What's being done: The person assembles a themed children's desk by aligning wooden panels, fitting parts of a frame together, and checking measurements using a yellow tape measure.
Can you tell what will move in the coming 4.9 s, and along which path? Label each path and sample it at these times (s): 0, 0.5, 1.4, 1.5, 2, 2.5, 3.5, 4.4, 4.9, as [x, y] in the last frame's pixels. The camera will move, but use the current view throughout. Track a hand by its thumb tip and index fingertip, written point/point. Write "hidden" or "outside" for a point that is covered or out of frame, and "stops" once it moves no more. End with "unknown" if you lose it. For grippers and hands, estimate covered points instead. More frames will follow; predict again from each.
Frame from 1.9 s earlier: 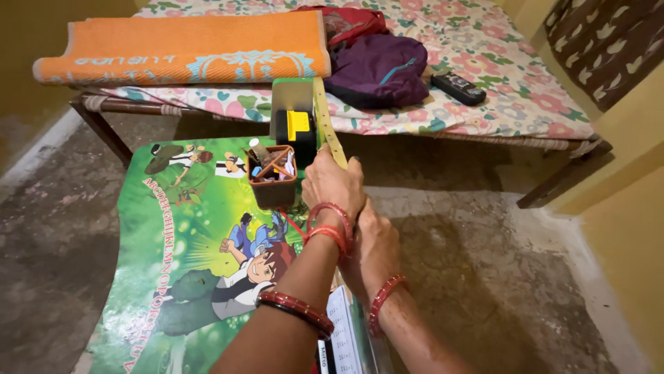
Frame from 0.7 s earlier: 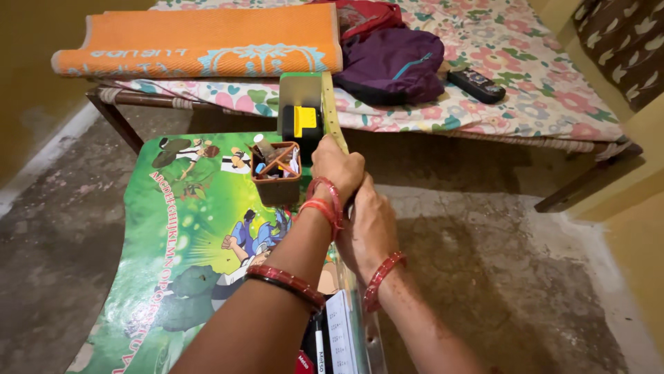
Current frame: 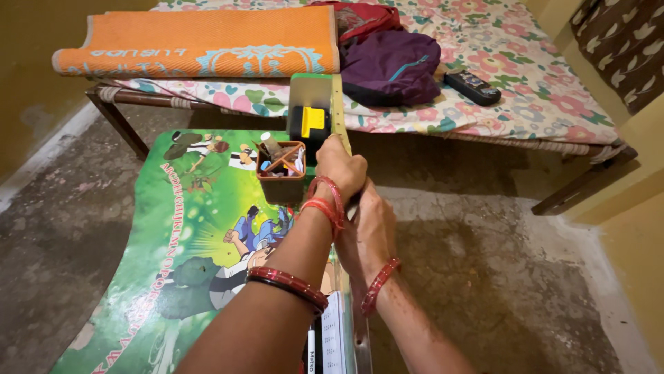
wooden desk back panel with yellow edge: [347, 218] [346, 225] [335, 217] [335, 216] [338, 215] [340, 212] [340, 236] [343, 238] [351, 242]
left hand: [353, 158]/[344, 145] [355, 166]/[346, 148] [348, 167]/[334, 157] [346, 166]/[335, 158] [349, 161]/[338, 160] [352, 157]/[338, 159] [313, 191]/[332, 200] [345, 232]/[326, 201] [363, 247]/[331, 208]
right hand: [324, 194]/[342, 184] [323, 205]/[347, 196] [302, 208]/[336, 181] [303, 212]/[334, 183] [313, 208]/[330, 184] [356, 168]/[324, 166] [331, 168]/[340, 143] [325, 183]/[348, 138] [338, 187]/[340, 152]

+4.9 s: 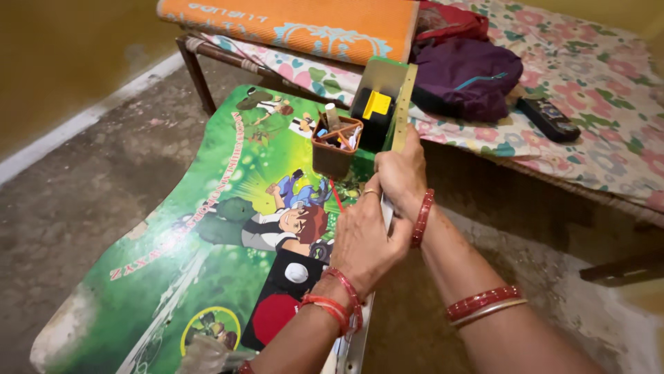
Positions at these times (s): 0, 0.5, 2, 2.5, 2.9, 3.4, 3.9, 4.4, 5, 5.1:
wooden desk back panel with yellow edge: [386, 213] [387, 214] [389, 227] [390, 226] [397, 222] [400, 221] [397, 224] [411, 204] stops
left hand: [399, 216]/[376, 172] [402, 223]/[390, 179] [380, 258]/[371, 199] [369, 258]/[369, 196] [381, 248]/[373, 188] [395, 241]/[378, 192] [313, 220]/[323, 191] [169, 272]/[232, 225] outside/[45, 186] outside/[57, 122]
right hand: [386, 159]/[396, 126] [386, 163]/[397, 129] [375, 178]/[410, 137] [384, 178]/[414, 130] [383, 174]/[394, 131] [385, 167]/[402, 125] [362, 175]/[383, 141] [307, 279]/[297, 239] unknown

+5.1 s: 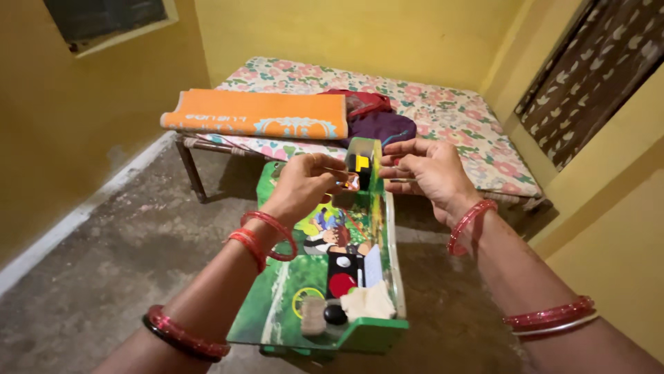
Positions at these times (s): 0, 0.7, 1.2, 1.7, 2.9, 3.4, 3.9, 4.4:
wooden desk back panel with yellow edge: [383, 218] [383, 218] [383, 218] [383, 218] [372, 200] stops
left hand: [331, 177]/[344, 168] [335, 148]/[347, 142] [331, 140]/[338, 136] [337, 128]/[345, 127] [366, 134]/[354, 131] [373, 136]/[359, 139] [372, 137]/[366, 137] [372, 135]/[367, 137]
right hand: [399, 157]/[389, 153] [382, 138]/[374, 133] [364, 121]/[355, 119] [364, 117]/[358, 118] [363, 149]/[370, 142] [364, 151]/[373, 145] [369, 151]/[372, 146] [368, 154]/[372, 149]

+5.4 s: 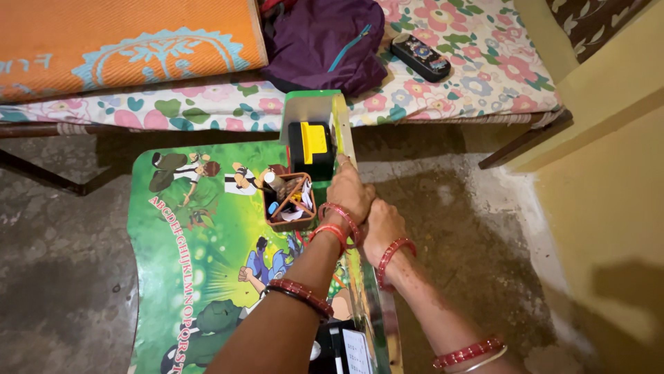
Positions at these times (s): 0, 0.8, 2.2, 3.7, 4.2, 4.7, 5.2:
wooden desk back panel with yellow edge: [361, 234] [358, 230] [363, 236] [353, 233] [355, 238] [353, 242] [351, 246]
left hand: [369, 188]/[339, 157] [367, 188]/[331, 152] [372, 191]/[339, 159] [352, 162]/[321, 116] [357, 170]/[329, 122] [361, 173]/[335, 123] [361, 185]/[334, 149]
right hand: [366, 221]/[370, 216] [358, 222]/[363, 217] [365, 229]/[373, 223] [340, 209]/[356, 191] [340, 215]/[358, 197] [340, 222]/[360, 201] [340, 238]/[365, 203]

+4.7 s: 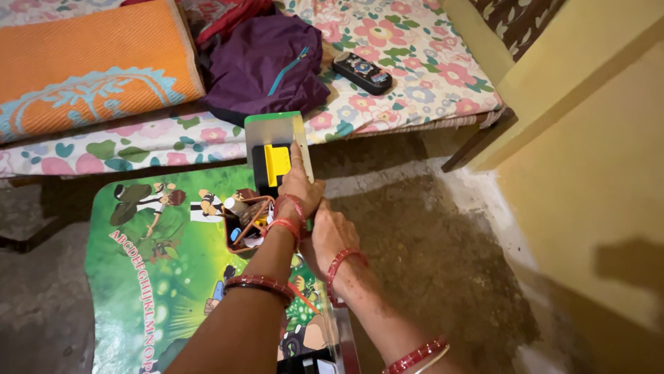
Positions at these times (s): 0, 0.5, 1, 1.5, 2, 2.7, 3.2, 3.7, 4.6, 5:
wooden desk back panel with yellow edge: [320, 251] [317, 255] [338, 299] [350, 315] [346, 299] [347, 291] [351, 295] [355, 300] [355, 300] [350, 293]
left hand: [321, 184]/[290, 139] [321, 195]/[292, 164] [350, 251]/[303, 213] [353, 274]/[321, 230] [348, 265]/[318, 224] [346, 252]/[314, 216] [354, 256]/[320, 218] [357, 264]/[322, 223] stops
right hand: [301, 234]/[320, 211] [303, 249]/[324, 212] [315, 334]/[362, 266] [334, 367]/[362, 317] [335, 350]/[358, 319] [338, 344]/[366, 300] [335, 342]/[365, 301] [342, 344]/[368, 303] [339, 341]/[366, 303] [333, 340]/[363, 305]

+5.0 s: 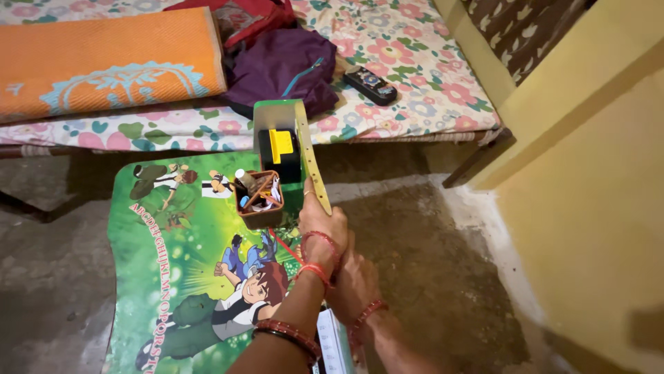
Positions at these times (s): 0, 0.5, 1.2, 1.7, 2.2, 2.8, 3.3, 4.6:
wooden desk back panel with yellow edge: [327, 234] [323, 232] [316, 236] [316, 240] [313, 246] [317, 243] [322, 232] [352, 267]
left hand: [333, 208]/[305, 174] [335, 210]/[299, 178] [337, 219]/[297, 184] [329, 222]/[296, 184] [320, 226]/[290, 190] [312, 230]/[301, 217] [314, 228]/[309, 225] [326, 207]/[289, 211]
right hand: [311, 268]/[338, 245] [319, 266]/[341, 238] [323, 263]/[336, 235] [317, 274]/[338, 239] [317, 287]/[334, 251] [339, 221]/[326, 211] [342, 223]/[330, 223] [351, 195]/[326, 203]

